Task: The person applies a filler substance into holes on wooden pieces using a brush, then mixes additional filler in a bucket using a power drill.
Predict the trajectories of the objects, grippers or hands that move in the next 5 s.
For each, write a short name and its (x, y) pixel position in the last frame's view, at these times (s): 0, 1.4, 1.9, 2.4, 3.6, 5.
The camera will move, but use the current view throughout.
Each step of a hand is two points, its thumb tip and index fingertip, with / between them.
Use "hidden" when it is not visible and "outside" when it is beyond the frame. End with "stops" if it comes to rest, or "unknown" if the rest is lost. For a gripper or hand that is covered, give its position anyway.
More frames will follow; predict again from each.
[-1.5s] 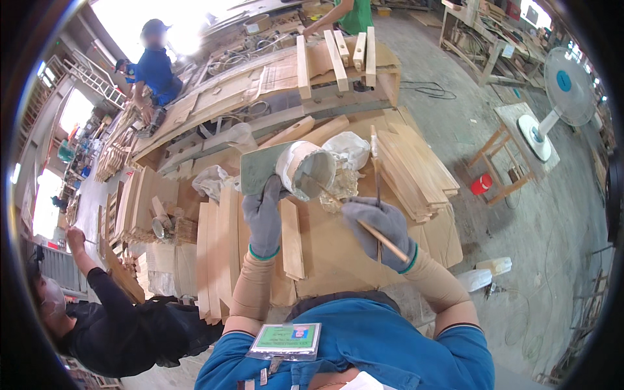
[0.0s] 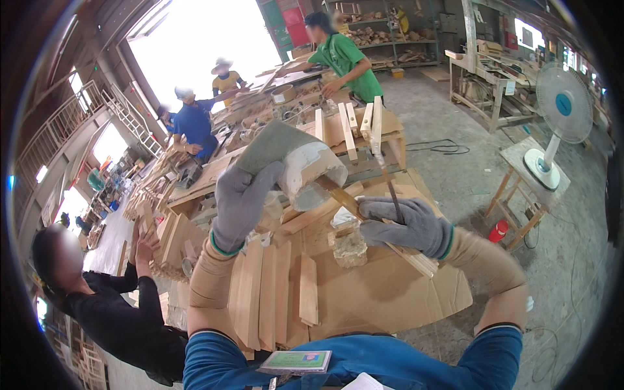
white glue cup with green flat handle: (304, 172) (332, 214) (344, 234) stops
flat wooden stirring stick: (371, 222) (404, 200) (386, 226) (319, 239) (306, 271) (301, 279)
thin glue brush: (392, 193) hidden hidden (383, 233) (361, 270) (353, 207)
left hand: (275, 167)/(280, 159) (313, 209)/(316, 205) (369, 243)/(373, 230) (311, 259)/(312, 246) (292, 269)/(315, 271) (289, 277)/(312, 278)
right hand: (374, 236)/(363, 225) (421, 209)/(414, 202) (406, 229)/(394, 224) (392, 238)/(382, 228) (353, 264)/(356, 263) (348, 206)/(352, 209)

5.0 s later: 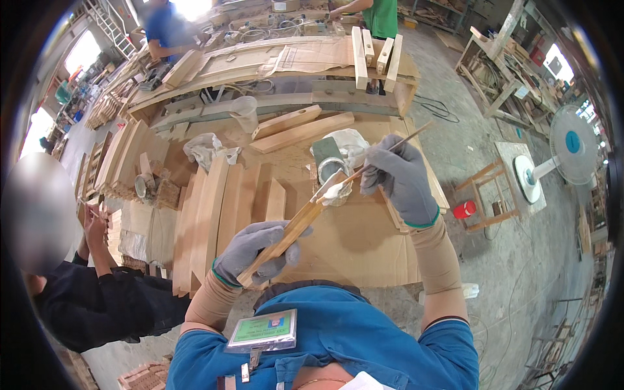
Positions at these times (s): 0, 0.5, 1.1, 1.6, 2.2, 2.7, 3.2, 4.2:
flat wooden stirring stick: (292, 232) (307, 226) (294, 199) (280, 214) (281, 215) (280, 171) (309, 169) (297, 145)
thin glue brush: (382, 154) (378, 157) (386, 187) (392, 212) (357, 205) (395, 164) (401, 167) (375, 175)
left hand: (276, 227)/(304, 231) (292, 223)/(317, 229) (288, 224)/(291, 203) (272, 216)/(292, 212) (268, 211)/(292, 211) (275, 176)/(280, 176) (309, 169)/(305, 174) (280, 222)/(285, 207)
right hand: (377, 151)/(379, 156) (387, 156)/(382, 148) (380, 182)/(388, 181) (366, 204)/(380, 203) (347, 202)/(353, 201) (403, 162)/(403, 163) (404, 163)/(402, 163) (374, 169)/(374, 173)

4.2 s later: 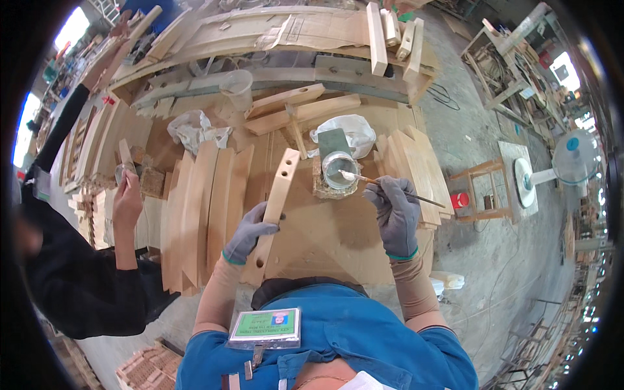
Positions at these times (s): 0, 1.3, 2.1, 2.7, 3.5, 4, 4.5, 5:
thin glue brush: (392, 189) (383, 236) (389, 234) (431, 194) (427, 174) (408, 166) (412, 165) (404, 220)
wooden piece with drilled holes: (272, 216) (296, 277) (292, 265) (289, 261) (294, 266) (299, 267) (301, 256) (293, 262)
left hand: (276, 228)/(279, 206) (287, 292)/(294, 249) (286, 280)/(293, 242) (285, 280)/(285, 240) (289, 282)/(288, 240) (292, 289)/(291, 243) (294, 278)/(289, 234) (284, 277)/(293, 238)
right hand: (391, 182)/(390, 186) (366, 237)/(380, 234) (380, 223)/(387, 229) (405, 188)/(410, 194) (376, 191)/(401, 196) (358, 185)/(384, 190) (365, 186)/(387, 187) (393, 226)/(412, 224)

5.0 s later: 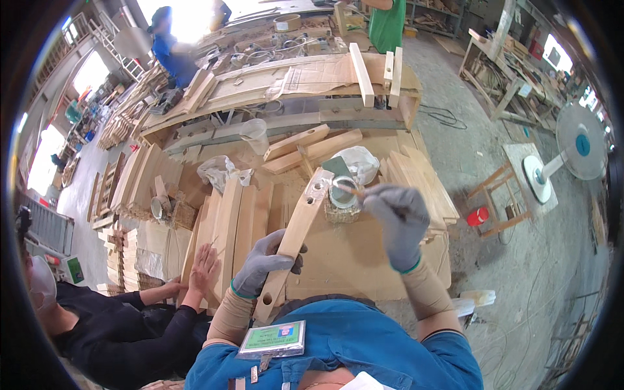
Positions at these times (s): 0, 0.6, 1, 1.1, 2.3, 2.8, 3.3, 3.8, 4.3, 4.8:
thin glue brush: (375, 198) (369, 236) (366, 200) (363, 199) hidden (345, 72) (411, 158) (341, 144) hidden hidden
wooden piece with drilled holes: (293, 242) (294, 243) (295, 241) (295, 239) (336, 94) (346, 67) stops
white cloth rag: (358, 164) (358, 164) (358, 164) (358, 164) (358, 164) (358, 164) (358, 169) (296, 123) (251, 191) (211, 233)
left hand: (290, 261)/(301, 237) (288, 265)/(302, 239) (287, 268)/(302, 240) (288, 266)/(302, 238) (293, 111)/(299, 107) (317, 143)/(314, 135) (354, 175)/(362, 168) (286, 127)/(288, 115) (264, 186)/(273, 171) (248, 218)/(258, 206)
right hand: (367, 204)/(382, 201) (344, 230)/(365, 233) (356, 208)/(370, 210) (355, 208)/(366, 212) (337, 101)/(337, 86) (345, 72)/(342, 65) (407, 160)/(406, 141) (344, 149)/(338, 151) (285, 209)/(278, 214) (262, 263)/(258, 263)

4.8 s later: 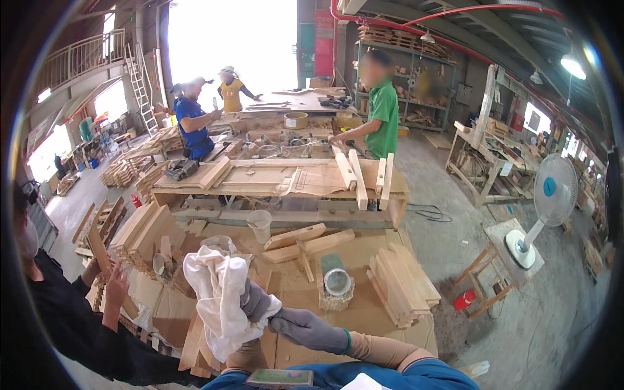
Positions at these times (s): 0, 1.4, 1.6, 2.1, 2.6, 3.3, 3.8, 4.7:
white glue cup with green flat handle: (336, 281) (336, 281) (336, 281) (336, 281) (336, 281) (327, 279) (392, 306) (530, 321)
thin glue brush: hidden (365, 263) (373, 273) (362, 273) (354, 291) hidden hidden hidden
white cloth rag: (219, 297) (299, 236) (332, 240) (328, 260) (340, 265) (340, 265) hidden hidden
left hand: (254, 292)/(263, 284) (302, 232)/(309, 230) (337, 237)/(340, 232) (323, 246)/(321, 244) (318, 248)/(322, 249) (300, 265)/(304, 263) (360, 308)/(370, 306) (517, 316)/(518, 318)
right hand: (274, 322)/(269, 323) (371, 276)/(365, 275) (377, 283)/(374, 281) (365, 285)/(366, 281) (355, 294)/(355, 293) (401, 384)/(406, 382) outside outside

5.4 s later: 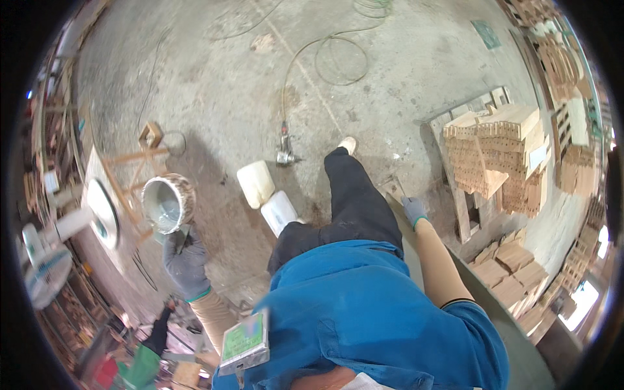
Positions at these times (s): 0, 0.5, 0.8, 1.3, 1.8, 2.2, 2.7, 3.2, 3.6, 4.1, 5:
white glue cup with green flat handle: (168, 205) outside outside (448, 43) (420, 126) (398, 142) (370, 171) (373, 169) (362, 168) (327, 176) (330, 180)
yellowish plastic jug: (255, 183) (255, 183) (255, 183) (255, 183) (255, 183) (255, 183) (255, 183) (255, 183) (255, 183) (255, 183) (270, 185)
small round jug cap: hidden hidden hidden hidden (237, 211) (228, 213) (225, 217) (228, 208) (253, 128) stops
metal pneumatic drill: (285, 150) (285, 150) (285, 150) (285, 150) (285, 150) (285, 150) (285, 150) (285, 150) (285, 150) (270, 123) (274, 124)
left hand: (166, 239)/(168, 221) (267, 1)/(274, 2) outside (465, 20)/(461, 29) (450, 126)/(442, 131) (422, 148)/(416, 151) (390, 173)/(385, 178) (389, 165)/(384, 172) (377, 170)/(373, 174) (346, 180)/(340, 184) (345, 181)/(344, 182)
right hand: (403, 197)/(405, 196) (426, 147)/(422, 151) (402, 179)/(399, 179) (299, 181)/(294, 181) (230, 213)/(230, 214) (236, 217)/(218, 213) (235, 219)/(218, 217) (237, 199)/(227, 206) (261, 128)/(248, 136) (264, 120)/(251, 126) (274, 181)/(274, 187)

